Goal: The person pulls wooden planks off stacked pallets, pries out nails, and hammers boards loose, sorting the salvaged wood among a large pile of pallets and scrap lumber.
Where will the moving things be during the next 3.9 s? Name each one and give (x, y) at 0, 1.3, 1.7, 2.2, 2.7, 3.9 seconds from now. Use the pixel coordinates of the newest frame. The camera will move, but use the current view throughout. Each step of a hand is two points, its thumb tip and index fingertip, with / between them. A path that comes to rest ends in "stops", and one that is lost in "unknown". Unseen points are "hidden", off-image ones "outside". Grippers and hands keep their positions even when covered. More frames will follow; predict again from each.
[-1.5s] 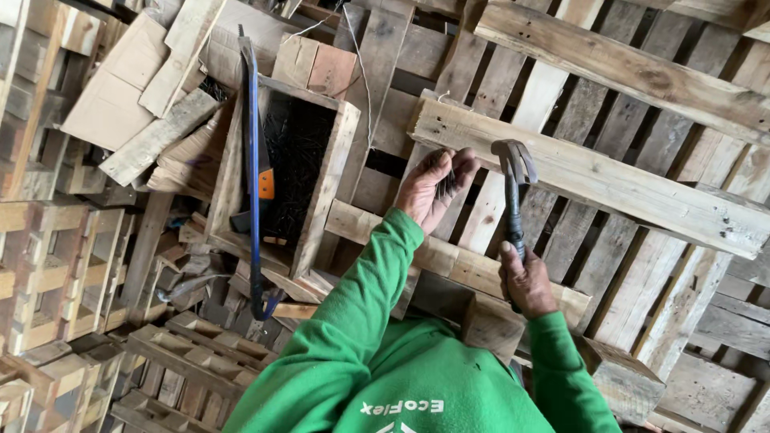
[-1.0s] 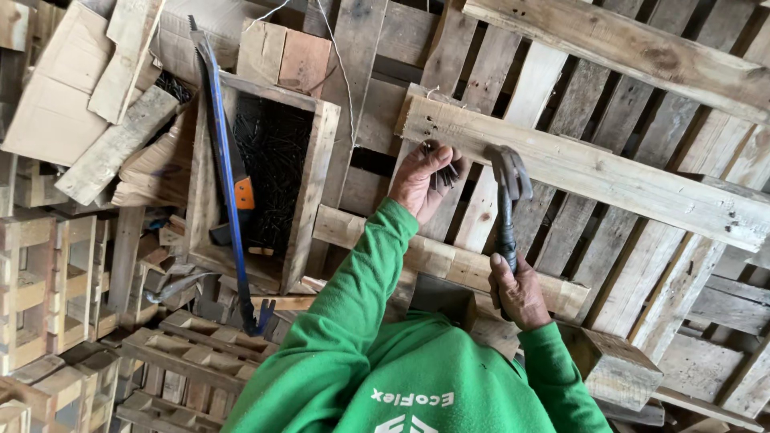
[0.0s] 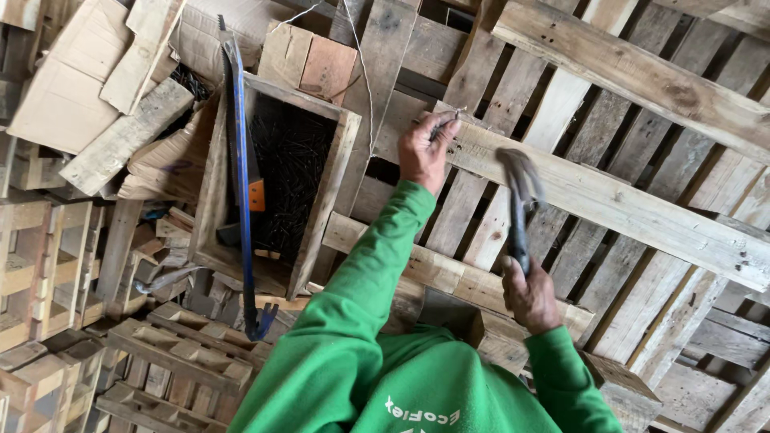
claw hammer with black grip: (519, 221) (592, 214) outside (672, 250) (599, 208) (511, 217)
handful of nails: (436, 130) (406, 88) (415, 87) (409, 91) (398, 121) (416, 143)
left hand: (458, 120)/(457, 113) (427, 59)/(425, 60) (425, 62)/(413, 57) (410, 58)/(409, 65) (387, 79)/(399, 79) (437, 138)/(437, 128)
right hand: (509, 261)/(507, 271) (537, 249)/(534, 257) (754, 299)/(677, 282) (748, 271)/(686, 261) (547, 257)/(538, 251) (502, 256)/(499, 257)

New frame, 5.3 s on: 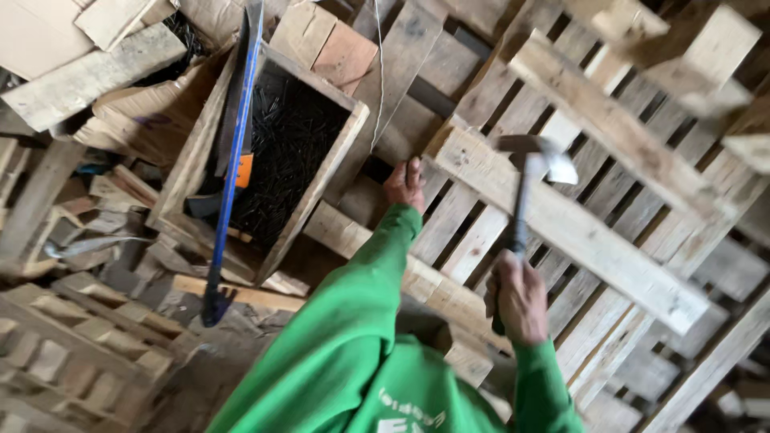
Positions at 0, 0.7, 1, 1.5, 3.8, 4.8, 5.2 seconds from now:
claw hammer with black grip: (520, 216) (730, 305) (497, 215) (480, 222) (683, 367) (582, 320) (573, 311)
handful of nails: (415, 177) (407, 173) (402, 197) (397, 202) (560, 189) (534, 231) (547, 209)
left hand: (417, 139)/(423, 150) (400, 137)/(409, 154) (399, 156)/(412, 168) (391, 167)/(403, 170) (574, 182)/(572, 176) (559, 209)/(556, 216) (566, 210)/(565, 208)
right hand: (515, 260)/(497, 273) (722, 314)/(664, 287) (505, 245)/(497, 253) (478, 254)/(473, 266) (634, 403)/(610, 395) (565, 366)/(541, 368) (567, 342)/(547, 350)

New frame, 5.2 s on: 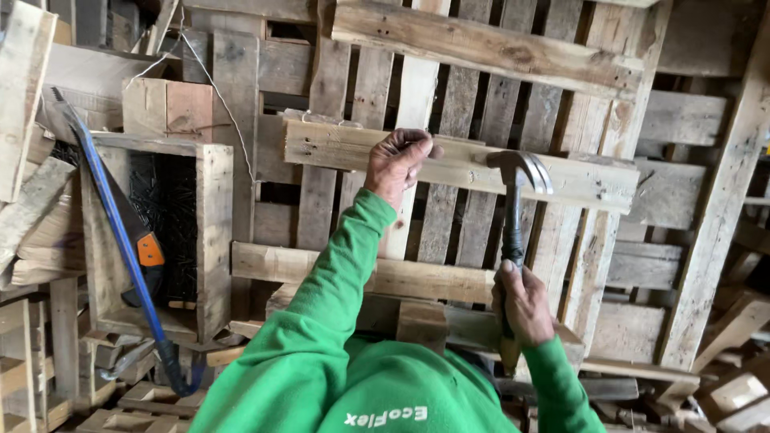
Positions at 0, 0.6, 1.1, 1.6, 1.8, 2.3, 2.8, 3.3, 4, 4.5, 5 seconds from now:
claw hammer with black grip: (513, 231) (541, 225) (720, 299) (620, 239) (597, 226) (550, 227) (481, 247) (515, 235) stops
handful of nails: (407, 147) (422, 141) (388, 97) (384, 100) (379, 101) (382, 95) hidden hidden hidden hidden hidden
pale wooden plank: (379, 275) (379, 275) (379, 275) (379, 275) (379, 275) (379, 275) (379, 275) (380, 274) (400, 320) (404, 319) (399, 315)
left hand: (421, 138)/(427, 136) (450, 148)/(452, 136) (402, 87)/(404, 82) (384, 86)/(386, 80) (381, 85)/(384, 76) (382, 80)/(385, 71) (364, 124)/(376, 136) (371, 283)/(357, 265) (403, 369)/(401, 313) (406, 364)/(407, 313) (403, 367)/(399, 310)
right hand: (510, 265)/(502, 282) (522, 273)/(505, 278) (675, 302)/(622, 254) (741, 299)/(705, 292) (524, 255)/(512, 259) (506, 244)/(501, 258) (498, 278)/(528, 274) (491, 278)/(503, 279) (552, 374)/(563, 366) (566, 383)/(568, 370) (567, 383)/(567, 372)

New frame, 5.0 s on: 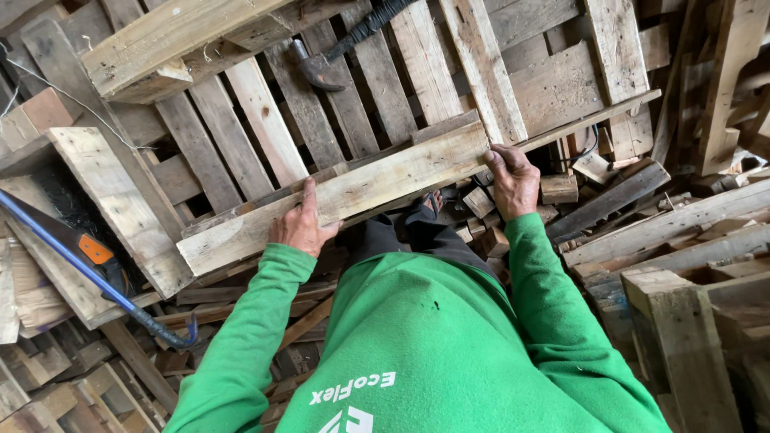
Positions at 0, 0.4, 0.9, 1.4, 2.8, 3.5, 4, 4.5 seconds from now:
claw hammer with black grip: (359, 34) (359, 34) (360, 28) (479, 114) (462, 283) (461, 255) (463, 230) (494, 230)
handful of nails: hidden hidden (330, 148) (313, 186) (456, 142) (453, 126) (451, 125) (443, 144)
pale wooden plank: (342, 196) (345, 193) (324, 200) stops
left hand: (343, 227)/(307, 176) (291, 150)/(307, 148) (315, 112)/(328, 103) (315, 160)/(322, 155) (470, 151)/(478, 141) (471, 142)/(480, 135) (472, 133)/(470, 123) (464, 150)/(461, 142)
right hand: (484, 144)/(487, 137) (496, 126)/(499, 116) (360, 13)/outside (457, 137)/(480, 130) (451, 303)/(445, 313) (439, 275)/(439, 274) (443, 241)/(446, 250) (492, 238)/(479, 258)

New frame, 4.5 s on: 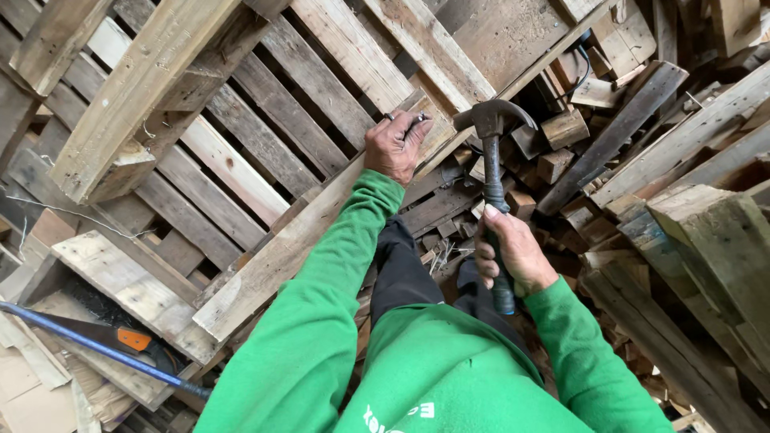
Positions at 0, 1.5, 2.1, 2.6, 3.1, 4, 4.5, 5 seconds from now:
claw hammer with black grip: (494, 195) (578, 127) outside outside (627, 110) (478, 185) (565, 133) (613, 103)
handful of nails: (407, 124) (373, 96) (369, 87) (356, 87) (359, 82) (364, 122) (363, 120) (330, 115)
left hand: (430, 122)/(425, 115) (380, 84)/(385, 77) (376, 74)/(375, 69) (358, 79)/(361, 66) (356, 74)/(354, 59) (400, 121)/(394, 110) (383, 119)/(373, 89) (331, 112)/(326, 99)
right hand: (491, 205)/(486, 230) (558, 186)/(548, 206) (746, 210)/(688, 209) (757, 219)/(689, 203) (557, 197)/(546, 208) (476, 219)/(478, 232) (538, 206)/(522, 215) (574, 164)/(556, 170)

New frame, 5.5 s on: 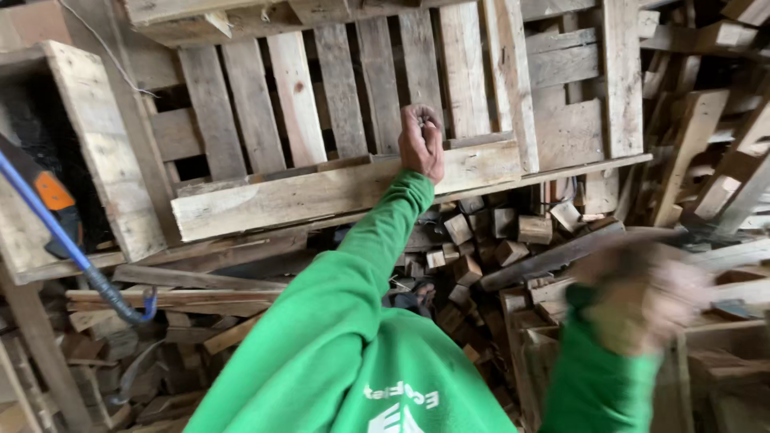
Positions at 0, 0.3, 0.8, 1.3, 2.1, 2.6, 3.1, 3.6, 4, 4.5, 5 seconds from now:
claw hammer with black grip: (662, 253) (603, 259) (706, 353) (592, 274) (508, 215) (478, 207) (385, 194) (350, 195) (327, 178) (306, 164) (230, 147)
handful of nails: (423, 121) (420, 123) (417, 123) (414, 119) (421, 112) (356, 188) (266, 251) (186, 237) (175, 210) stops
left hand: (429, 112)/(432, 107) (425, 114)/(429, 110) (420, 114)/(423, 107) (417, 108)/(420, 104) (429, 97)/(427, 98) (339, 174)/(346, 170) (240, 241)/(247, 232) (159, 218)/(169, 219) (170, 190)/(171, 187) (175, 185)/(161, 182) (172, 188)/(163, 182)
right hand: (640, 266)/(612, 263) (562, 256)/(537, 250) (625, 273)/(597, 271) (721, 311)/(665, 295) (492, 251)/(488, 268) (473, 237)/(471, 264) (392, 228)/(402, 244) (362, 222)/(379, 232) (343, 199)/(366, 206) (322, 179)/(345, 182) (259, 178)/(279, 173)

